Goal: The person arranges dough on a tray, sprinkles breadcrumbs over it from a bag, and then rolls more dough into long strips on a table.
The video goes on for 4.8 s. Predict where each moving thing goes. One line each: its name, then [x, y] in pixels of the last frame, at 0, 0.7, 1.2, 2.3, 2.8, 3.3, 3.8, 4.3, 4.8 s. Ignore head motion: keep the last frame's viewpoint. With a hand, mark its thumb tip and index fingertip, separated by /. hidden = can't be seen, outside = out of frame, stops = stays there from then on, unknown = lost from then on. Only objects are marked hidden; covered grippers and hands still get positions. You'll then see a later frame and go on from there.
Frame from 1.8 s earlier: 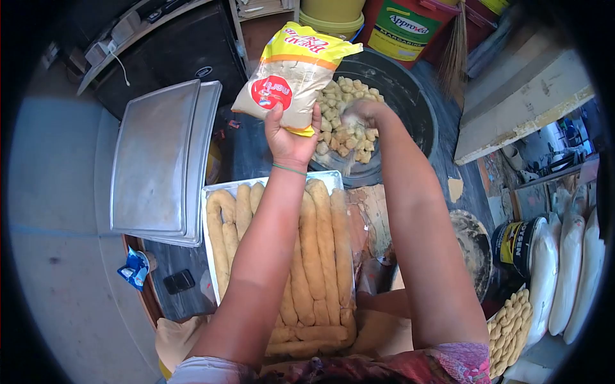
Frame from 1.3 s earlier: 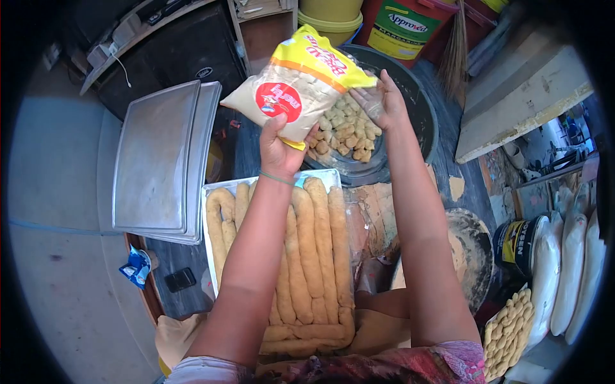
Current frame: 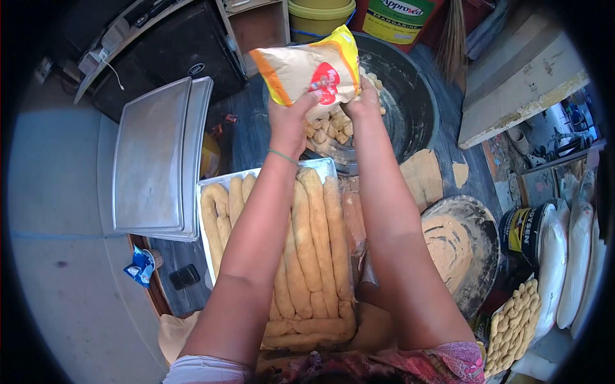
yellow bread crumbs bag: [309, 73] [279, 72] [273, 68] [301, 67] [294, 63] [273, 78] [269, 79] [267, 92] [237, 304]
left hand: [320, 93]/[301, 71] [262, 104]/[276, 79] [248, 109]/[267, 77] [311, 95]/[297, 68] [301, 84]/[288, 57] [253, 99]/[265, 75] [246, 104]/[259, 78] [230, 135]/[251, 94] [208, 353]/[217, 299]
right hand: [358, 74]/[344, 66] [346, 77]/[343, 74] [412, 62]/[412, 58] [350, 58]/[330, 56] [363, 44]/[349, 36] [405, 58]/[412, 50] [422, 37]/[421, 29] [385, 74]/[393, 52] [367, 329]/[361, 230]

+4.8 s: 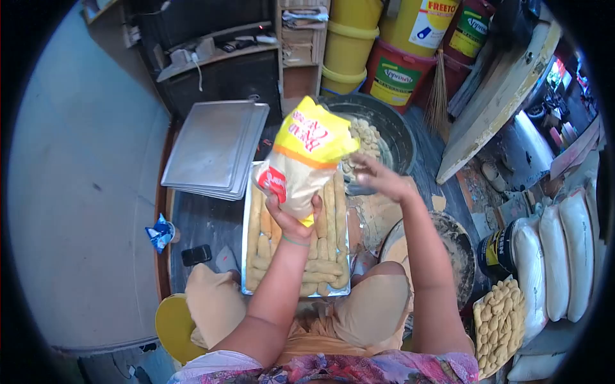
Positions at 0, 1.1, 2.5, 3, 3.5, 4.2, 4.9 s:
yellow bread crumbs bag: [304, 158] [304, 238] [311, 236] [314, 224] [302, 241] [153, 335] [191, 329]
left hand: [269, 197]/[287, 168] [296, 273]/[309, 250] [285, 260]/[304, 235] [286, 247]/[292, 231] [290, 223]/[298, 213] [110, 323]/[119, 318] [153, 297]/[156, 295]
right hand: [356, 179]/[353, 155] [316, 276]/[324, 215] [337, 233]/[331, 230] [344, 215]/[337, 213] [324, 227]/[315, 223] [315, 241]/[309, 227] [288, 263]/[287, 254]

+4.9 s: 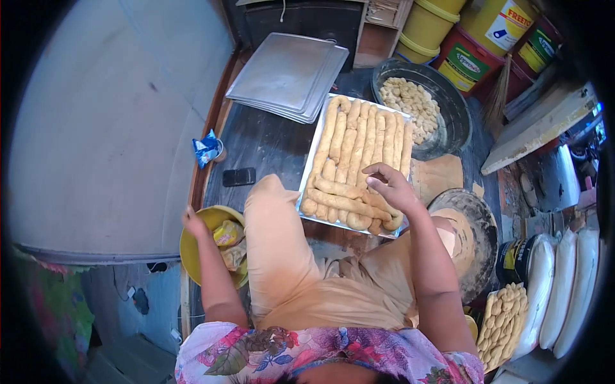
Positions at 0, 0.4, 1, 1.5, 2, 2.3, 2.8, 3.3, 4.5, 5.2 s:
empty metal baking tray: [283, 73] [283, 73] [287, 71] [284, 56] [341, 71] [467, 190] [516, 255] [495, 372] [456, 338] outside
left hand: [188, 206]/[190, 206] [255, 106]/[250, 113] [239, 93]/[231, 96] [222, 67]/[215, 64] [215, 90]/[222, 82] [309, 136]/[322, 122] [369, 184]/[386, 179] [381, 197]/[393, 194] [364, 198]/[370, 196] [294, 161]/[288, 156]
right hand: [367, 180]/[366, 174] [370, 178]/[369, 168] [378, 174]/[376, 165] [386, 175]/[384, 164] [414, 154]/[406, 148] [472, 208]/[451, 190] [499, 302]/[504, 289] outside/[502, 381] [438, 328]/[421, 317] [413, 198]/[423, 184]

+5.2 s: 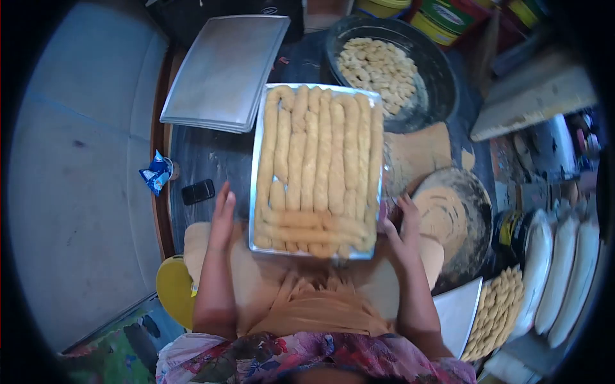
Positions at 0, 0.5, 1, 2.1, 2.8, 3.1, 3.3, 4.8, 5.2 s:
left hand: [232, 197]/[227, 186] [252, 208]/[235, 201] unknown
right hand: [386, 223]/[400, 200] [396, 216]/[404, 193] [199, 372]/[203, 284] [481, 209]/[455, 177] unknown

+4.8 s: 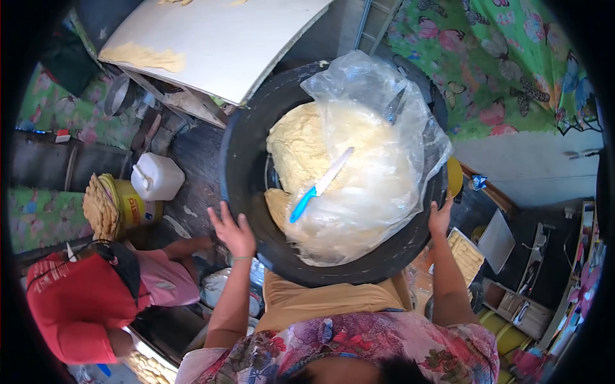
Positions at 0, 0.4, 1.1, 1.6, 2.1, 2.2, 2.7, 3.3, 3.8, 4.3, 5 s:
left hand: [241, 216]/[222, 204] [261, 228]/[259, 211] [171, 91]/[168, 82] [174, 63]/[174, 64] [168, 64]/[168, 56] [170, 66]/[170, 56] [164, 67]/[163, 58] [160, 62]/[159, 57] [157, 57]/[154, 54] [153, 56]/[152, 51] [143, 57]/[140, 53]
right hand: [434, 203]/[450, 192] [351, 220]/[357, 201] [255, 172]/[251, 156] [185, 104]/[186, 92] [177, 52]/[176, 50] [175, 54]/[176, 51] [185, 55]/[185, 50] [167, 55]/[169, 49] [171, 42]/[177, 37] [164, 42]/[166, 35] [164, 37]/[166, 33]

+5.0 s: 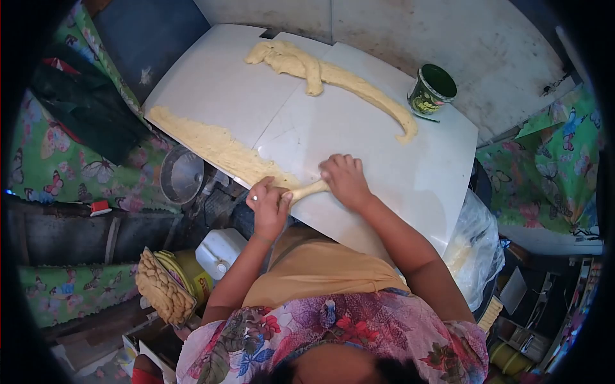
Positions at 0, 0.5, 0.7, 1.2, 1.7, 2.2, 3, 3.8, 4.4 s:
flattened dough strip: [238, 160] [229, 155] [227, 153] [219, 147] [221, 145] [222, 145] [223, 141] [220, 141] [213, 138]
left hand: [292, 199]/[285, 189] [285, 187]/[278, 177] [279, 195]/[275, 183] [257, 175]/[254, 167] [254, 180]/[254, 167] [238, 172]/[240, 159] [218, 160]/[214, 148] [202, 153]/[199, 141] [195, 133]/[194, 122]
right hand: [324, 176]/[323, 165] [305, 170]/[300, 152] [306, 181]/[300, 168] [294, 156]/[292, 141] [269, 164]/[265, 146] [262, 166]/[259, 150] [249, 145]/[250, 134] [233, 133]/[229, 122] [219, 113]/[218, 104]

